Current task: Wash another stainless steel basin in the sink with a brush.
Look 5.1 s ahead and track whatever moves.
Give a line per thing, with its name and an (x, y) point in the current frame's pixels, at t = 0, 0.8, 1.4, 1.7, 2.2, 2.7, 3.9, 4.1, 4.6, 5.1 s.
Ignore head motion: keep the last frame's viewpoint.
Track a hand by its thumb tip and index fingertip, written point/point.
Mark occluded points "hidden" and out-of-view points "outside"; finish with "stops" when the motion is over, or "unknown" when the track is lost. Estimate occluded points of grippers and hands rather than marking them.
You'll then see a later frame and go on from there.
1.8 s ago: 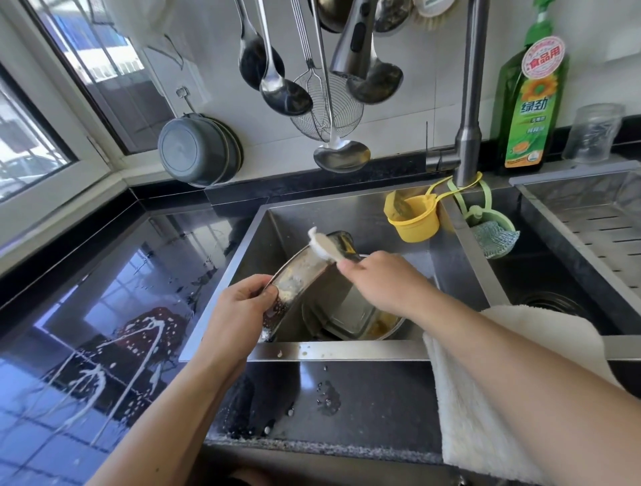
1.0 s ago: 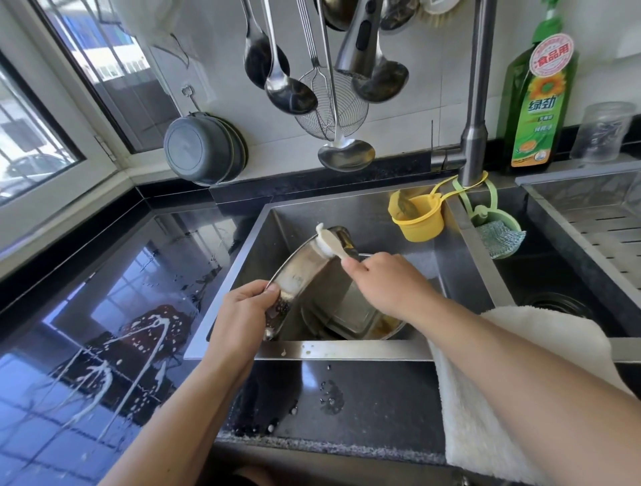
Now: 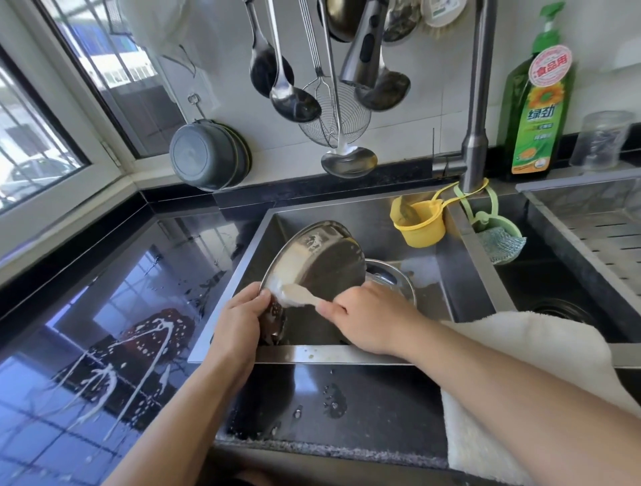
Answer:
stainless steel basin: (314, 275) (316, 283) (319, 288) (316, 287) (319, 288) (314, 284) (331, 284) (324, 283) stops
white dish brush: (301, 296) (335, 251) (309, 280) (350, 246) (353, 244) (315, 275) (369, 242) (317, 278) (339, 252) (351, 245)
left hand: (267, 293)/(286, 292) (279, 301)/(286, 314) (275, 304)/(283, 317) (273, 303)/(278, 320) (276, 301)/(279, 322) (268, 296)/(277, 314) (289, 295)/(298, 306) stops
right hand: (317, 295)/(353, 324) (344, 264)/(366, 298) (324, 288)/(360, 319) (360, 254)/(381, 283) (359, 251)/(385, 287) (330, 278)/(360, 312) (377, 251)/(391, 280) (330, 281)/(350, 311) (349, 265)/(378, 297) (355, 253)/(378, 286)

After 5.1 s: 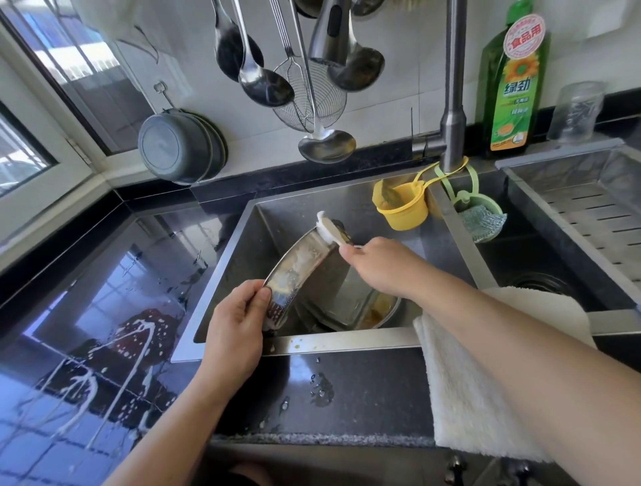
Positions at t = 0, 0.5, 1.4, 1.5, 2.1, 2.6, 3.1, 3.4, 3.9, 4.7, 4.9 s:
stainless steel basin: (304, 274) (304, 270) (280, 284) (291, 279) (302, 281) (292, 286) (293, 274) (323, 259) (353, 278) (326, 235) (313, 251)
white dish brush: (332, 231) (289, 287) (313, 248) (304, 249) (344, 232) (283, 277) (305, 238) (284, 285) (374, 198) (371, 179) (357, 192)
left hand: (265, 289)/(277, 300) (256, 286)/(272, 295) (278, 257)/(273, 277) (280, 261)/(279, 280) (267, 286)/(268, 299) (262, 278)/(280, 280) (258, 238)/(289, 248) (240, 225)/(276, 239) (314, 279)/(327, 272) (293, 218)/(298, 231) (272, 227)/(286, 241)
right hand: (335, 239)/(361, 272) (301, 287)/(344, 315) (322, 255)/(349, 289) (319, 254)/(344, 289) (349, 239)/(371, 267) (294, 281)/(331, 307) (313, 247)/(343, 279) (299, 282)/(330, 300) (382, 208)/(403, 243) (384, 193)/(395, 235) (372, 206)/(377, 241)

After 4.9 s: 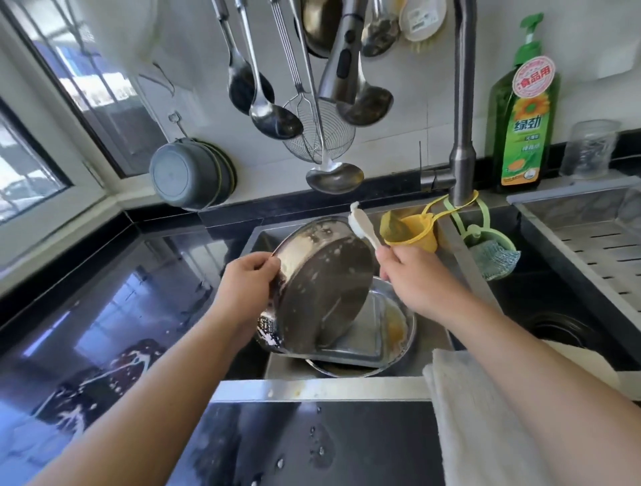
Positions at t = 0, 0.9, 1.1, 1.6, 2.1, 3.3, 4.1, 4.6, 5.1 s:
stainless steel basin: (317, 287) (327, 314) (326, 316) (321, 311) (321, 311) (311, 303) (298, 287) (201, 342) (166, 380)
white dish brush: (365, 226) (350, 254) (323, 274) (374, 263) (360, 256) (347, 250) (335, 260) (217, 291) (94, 410)
left hand: (276, 260)/(290, 276) (276, 273)/(282, 306) (286, 266)/(297, 281) (263, 260)/(255, 308) (269, 260)/(284, 300) (252, 257)/(262, 296) (225, 274)/(249, 293) (127, 351)/(133, 349) (96, 377)/(123, 368)
right hand: (380, 242)/(385, 278) (363, 265)/(382, 297) (341, 284)/(362, 320) (386, 273)/(390, 293) (373, 269)/(382, 300) (362, 262)/(377, 299) (354, 275)/(371, 298) (245, 302)/(240, 298) (125, 394)/(90, 404)

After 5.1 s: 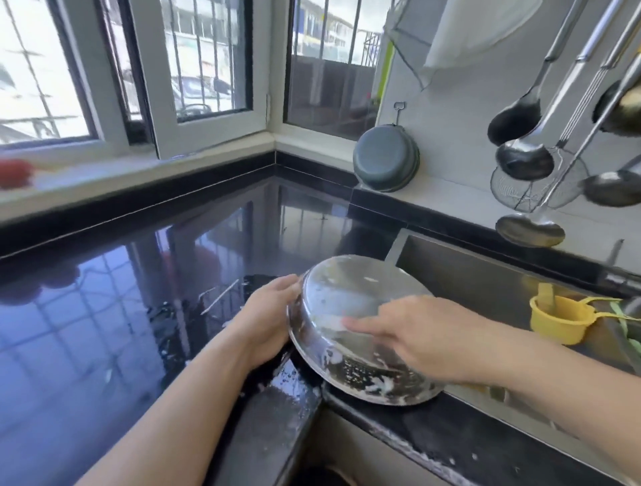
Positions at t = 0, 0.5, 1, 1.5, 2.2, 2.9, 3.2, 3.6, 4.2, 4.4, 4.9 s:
stainless steel basin: (368, 328) (368, 323) (371, 323) (368, 322) (368, 323) (364, 324) (365, 324) (367, 320) (361, 308) stops
white dish brush: (339, 324) (334, 315) (320, 274) (345, 254) (330, 285) (328, 274) (323, 293) (337, 307) (359, 321) (375, 323) (425, 322)
left hand: (301, 291)/(314, 294) (300, 290)/(315, 288) (299, 302)/(318, 288) (296, 298)/(313, 281) (297, 282)/(316, 288) (306, 287)/(314, 289) (303, 288)/(315, 290) (304, 286)/(316, 289) (303, 285)/(314, 286) (310, 287)/(315, 290) (321, 289)/(322, 286)
right hand: (372, 326)/(333, 316) (371, 314)/(331, 303) (346, 274)/(319, 270) (366, 255)/(346, 250) (365, 286)/(334, 278) (362, 279)/(334, 271) (358, 298)/(326, 290) (371, 311)/(338, 303) (388, 328)/(356, 313) (401, 327)/(373, 318) (450, 334)/(420, 317)

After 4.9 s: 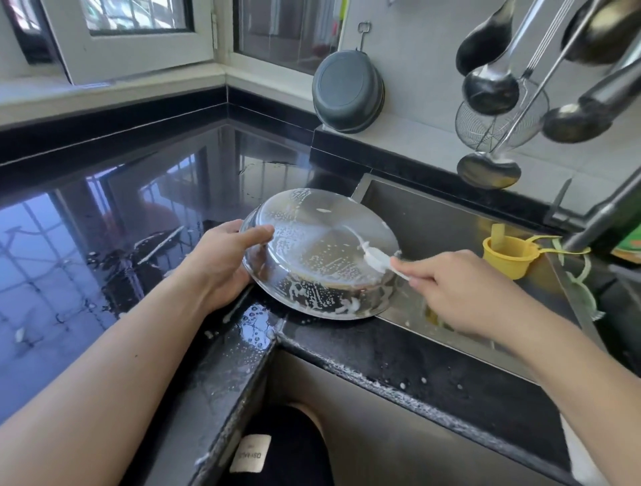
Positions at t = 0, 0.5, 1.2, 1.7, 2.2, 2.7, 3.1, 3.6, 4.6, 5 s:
white dish brush: (382, 262) (395, 267) (350, 271) (387, 255) (386, 254) (395, 260) (410, 260) (342, 272) (377, 237) (318, 248)
left hand: (274, 233)/(276, 231) (282, 235)/(281, 221) (286, 233)/(272, 216) (287, 234)/(276, 215) (287, 235)/(278, 217) (287, 234)/(277, 216) (287, 234)/(279, 219) (287, 234)/(278, 216) (286, 237)/(273, 215) (286, 236)/(269, 214)
right hand: (406, 271)/(377, 257) (422, 280)/(394, 261) (383, 282)/(350, 261) (415, 268)/(386, 250) (415, 262)/(385, 246) (421, 273)/(395, 255) (432, 277)/(409, 256) (377, 281)/(343, 267) (400, 254)/(389, 246) (359, 259)/(337, 250)

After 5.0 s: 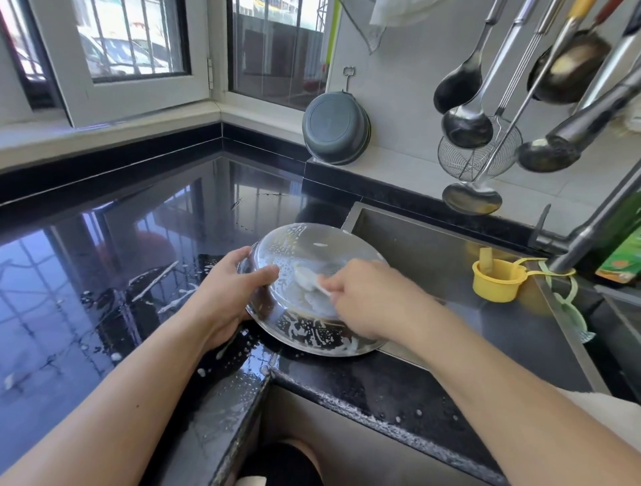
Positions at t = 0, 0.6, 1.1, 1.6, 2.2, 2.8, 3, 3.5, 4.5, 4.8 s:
stainless steel basin: (317, 287) (322, 288) (321, 288) (323, 308) stops
white dish brush: (311, 280) (328, 255) (318, 245) (309, 249) (346, 236) (338, 251) (362, 243) (359, 248) (358, 272) (358, 279)
left hand: (279, 268)/(263, 246) (278, 269)/(265, 247) (279, 272)/(269, 250) (270, 282)/(273, 261) (271, 282)/(280, 266) (270, 282)/(280, 269) (271, 281)/(282, 268) (272, 282)/(278, 264) (270, 281)/(275, 261) (271, 281)/(280, 265)
right hand: (350, 290)/(329, 281) (358, 265)/(338, 256) (341, 255)/(324, 250) (343, 250)/(320, 250) (362, 243)/(345, 242) (362, 257)/(341, 254) (377, 245)/(359, 241) (380, 250)/(360, 247) (385, 280)/(360, 272) (387, 283)/(360, 272)

